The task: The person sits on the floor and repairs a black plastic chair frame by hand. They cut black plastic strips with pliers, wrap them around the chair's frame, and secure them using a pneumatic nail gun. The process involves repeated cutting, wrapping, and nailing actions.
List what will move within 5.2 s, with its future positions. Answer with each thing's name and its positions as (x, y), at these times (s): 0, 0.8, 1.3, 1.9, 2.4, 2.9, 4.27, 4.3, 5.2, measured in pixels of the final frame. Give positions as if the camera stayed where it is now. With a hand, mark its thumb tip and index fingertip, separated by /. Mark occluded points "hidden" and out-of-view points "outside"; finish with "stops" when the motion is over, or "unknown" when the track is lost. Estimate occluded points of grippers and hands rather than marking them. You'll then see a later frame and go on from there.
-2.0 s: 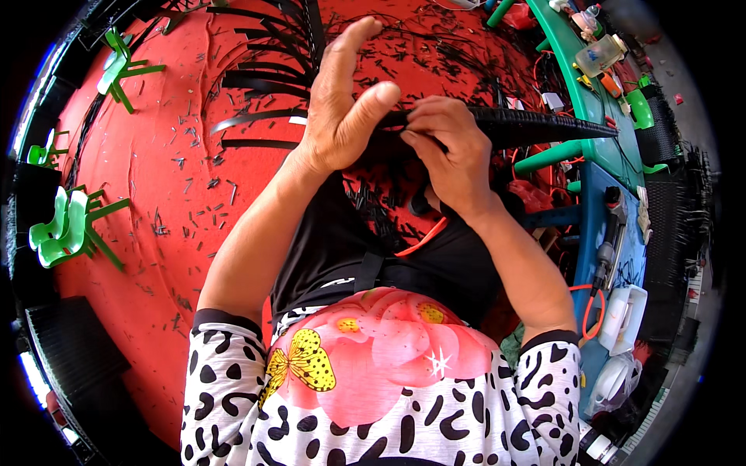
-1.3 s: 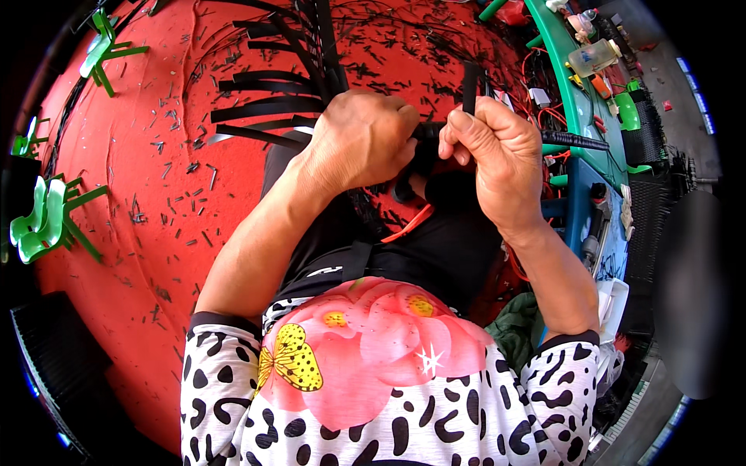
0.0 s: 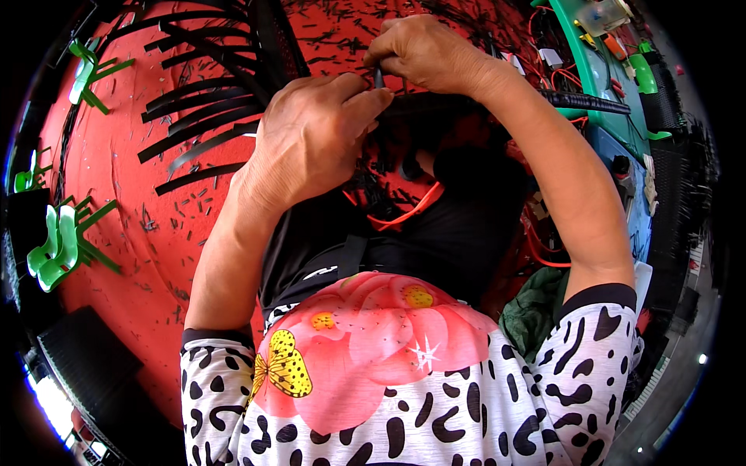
black woven chair frame: (425, 114) (415, 107) (425, 107) (418, 116) (418, 112) (405, 121) (484, 114) (482, 112) (447, 96)
grey pneumatic nail gun: (624, 186) (624, 186) (624, 186) (624, 186) (624, 186) (624, 186) (634, 200) (632, 196) (649, 178)
left hand: (362, 122)/(385, 93) (357, 122)/(387, 90) (356, 124)/(386, 94) (356, 120)/(386, 91) (357, 122)/(380, 94) (358, 129)/(369, 79) (340, 121)/(352, 73) (337, 124)/(349, 75) (390, 102)/(409, 33)
right hand: (390, 61)/(372, 52) (379, 92)/(369, 95) (390, 95)/(377, 95) (390, 85)/(378, 81) (386, 137)/(392, 125) (385, 84)/(402, 82) (615, 172)/(628, 179) (616, 179)/(631, 189) (623, 228)/(626, 219)

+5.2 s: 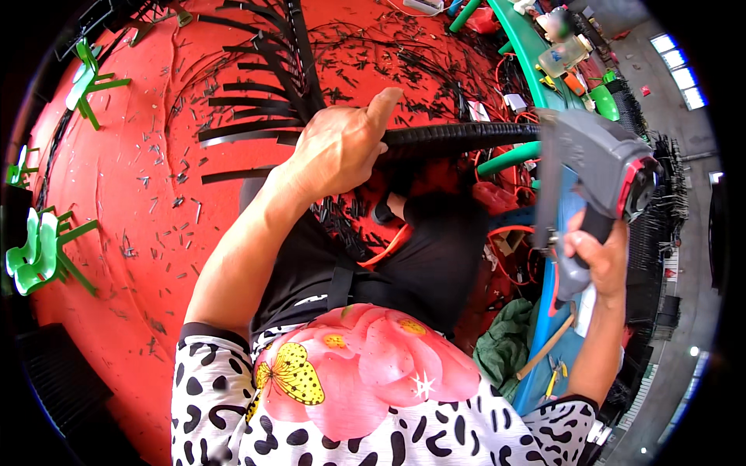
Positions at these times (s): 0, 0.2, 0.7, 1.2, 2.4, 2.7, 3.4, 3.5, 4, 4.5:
black woven chair frame: (420, 142) (411, 147) (401, 153) (403, 154) (446, 143) (429, 133) (417, 133) (412, 127) (407, 124) (381, 123)
grey pneumatic nail gun: (589, 186) (518, 197) (486, 198) (483, 198) (569, 212) (574, 218) stops
yellow-handled pliers: (556, 375) (556, 375) (556, 375) (556, 375) (556, 375) (556, 375) (543, 381) (540, 392) (597, 296) (416, 111)
left hand: (373, 147)/(392, 90) (377, 151)/(397, 85) (384, 150)/(404, 84) (380, 158)/(400, 91) (324, 126)/(334, 82) (288, 98)/(304, 53) (322, 84)/(324, 47) (336, 88)/(337, 48) (348, 77)/(366, 56) (340, 80)/(356, 72)
right hand: (575, 235)/(577, 229) (513, 272)/(515, 257) (480, 276)/(469, 238) (476, 270)/(465, 237) (563, 224)/(575, 220) (568, 216)/(588, 213) (537, 385)/(548, 378) (538, 388)/(544, 389) (590, 299)/(599, 286) (412, 130)/(434, 105)

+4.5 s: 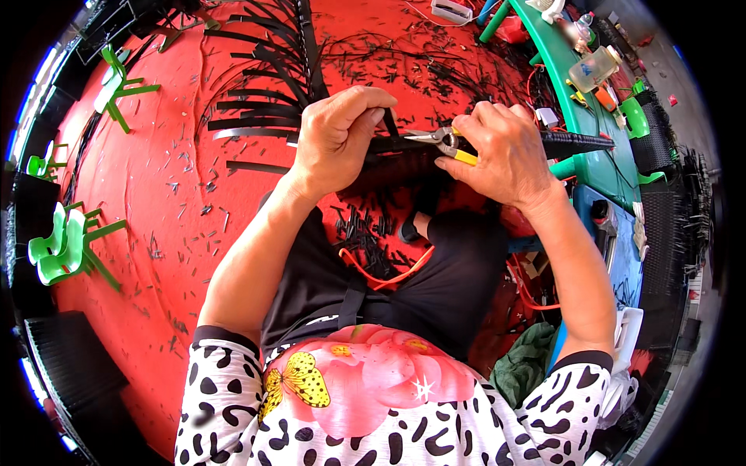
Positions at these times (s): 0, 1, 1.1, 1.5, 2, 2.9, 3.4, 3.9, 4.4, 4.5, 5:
black woven chair frame: (414, 157) (438, 163) (437, 161) (436, 153) (430, 149) (421, 146) (469, 149) (458, 156) (444, 159) (466, 164) (417, 131)
yellow-handled pliers: (450, 143) (522, 93) (515, 85) (496, 72) (481, 68) (489, 71) (496, 69) (618, 348) (573, 388) stops
left hand: (374, 111)/(390, 104) (440, 271)/(459, 268) (451, 273)/(468, 270) (521, 259)/(541, 245) (484, 252)/(492, 254) (363, 228)/(365, 219) (439, 204)/(462, 190) (424, 132)/(418, 75) (447, 78)/(418, 64) (466, 142)/(453, 93) (398, 259)/(412, 241)
right hand: (445, 162)/(468, 137) (496, 78)/(491, 86) (488, 69)/(485, 79) (468, 58)/(470, 67) (453, 68)/(462, 61) (467, 59)/(469, 55) (480, 62)/(481, 64) (624, 334)/(625, 326) (605, 324)/(617, 320) (592, 280)/(607, 267) (396, 104)/(404, 62)

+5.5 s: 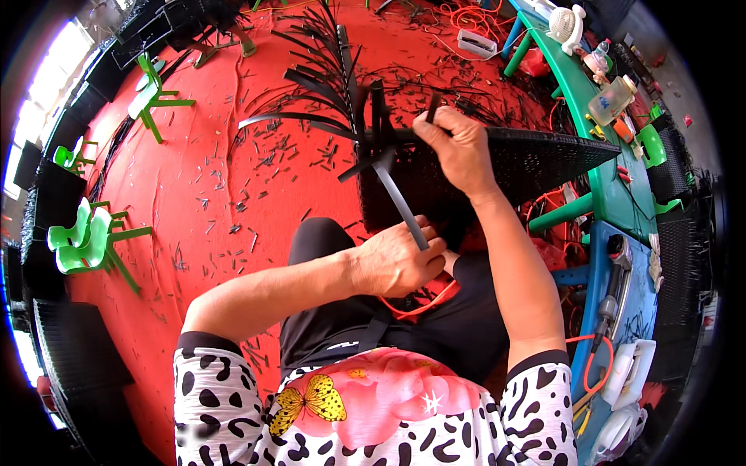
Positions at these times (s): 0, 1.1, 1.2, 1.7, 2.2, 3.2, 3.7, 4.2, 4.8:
black woven chair frame: (431, 177) (446, 207) (443, 206) (439, 223) (443, 221) (444, 217) (443, 202) (439, 204) (439, 209)
left hand: (423, 277)/(429, 264) (423, 206)/(414, 194) (425, 209)/(414, 197) (422, 228)/(421, 212) (417, 230)/(419, 213) (412, 228)/(429, 207) (401, 205)/(421, 184) (405, 212)/(424, 186) (404, 221)/(423, 193)
right hand: (415, 126)/(426, 133) (450, 210)/(446, 229) (458, 214)/(454, 236) (427, 174)/(448, 196) (397, 177)/(414, 180) (431, 188)/(409, 182) (423, 160)/(410, 157) (422, 174)/(406, 172) (417, 191)/(405, 189)

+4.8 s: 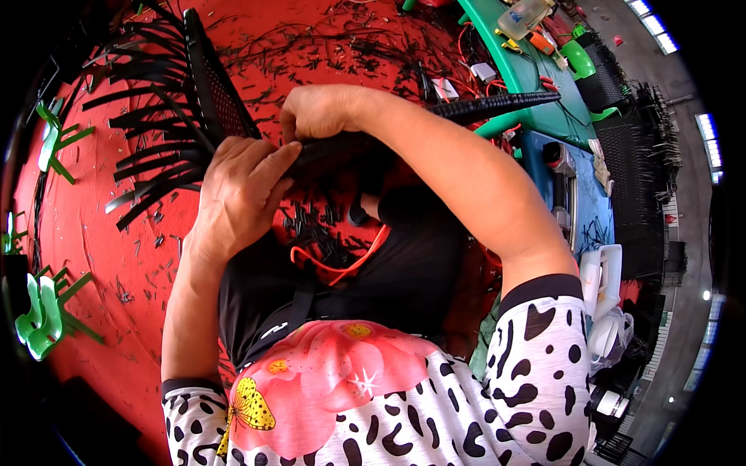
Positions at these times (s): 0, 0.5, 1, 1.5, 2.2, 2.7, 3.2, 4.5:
black woven chair frame: (326, 157) (332, 158) (337, 162) (317, 168) (310, 178) (312, 167) (305, 161) (311, 154)
left hand: (285, 182)/(295, 145) (292, 189)/(302, 154) (293, 188)/(304, 151) (301, 173)/(305, 146) (300, 178)/(305, 153) (293, 184)/(286, 166) (293, 172)/(281, 158) (269, 171)/(264, 140)
right hand: (300, 144)/(288, 145) (313, 147)/(297, 144) (314, 151)/(295, 158) (320, 174)/(322, 151) (318, 170)/(319, 169) (335, 169)/(336, 177) (271, 112)/(287, 111) (267, 115)/(284, 110)

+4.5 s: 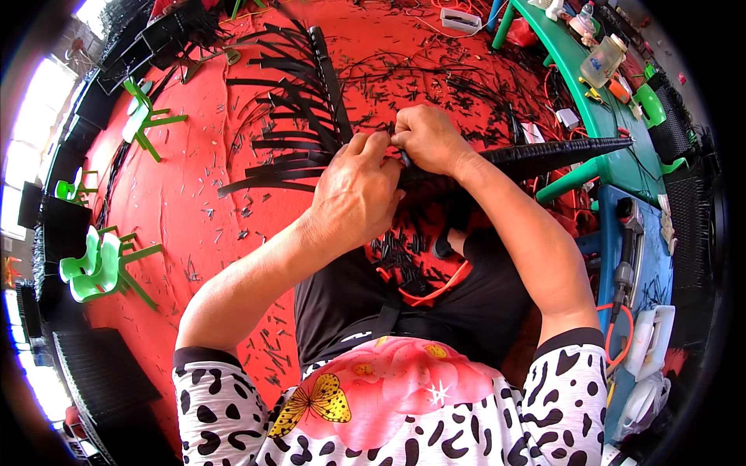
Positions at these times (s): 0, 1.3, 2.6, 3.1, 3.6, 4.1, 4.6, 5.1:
black woven chair frame: (429, 186) (434, 183) (426, 167) (431, 165) (435, 165) (430, 166) (451, 165) (469, 169)
left hand: (393, 194)/(393, 166) (402, 183)/(394, 172) (397, 150)/(400, 134) (394, 145)/(398, 127) (392, 148)/(398, 130) (393, 156)/(398, 139) (385, 147)/(389, 130) (399, 170)/(400, 146)
right hand: (391, 144)/(406, 142) (389, 132)/(395, 134) (385, 109)/(387, 104) (386, 105)/(387, 101) (388, 116)/(391, 120) (387, 126)/(392, 125) (430, 97)/(442, 92) (617, 244)/(630, 249)

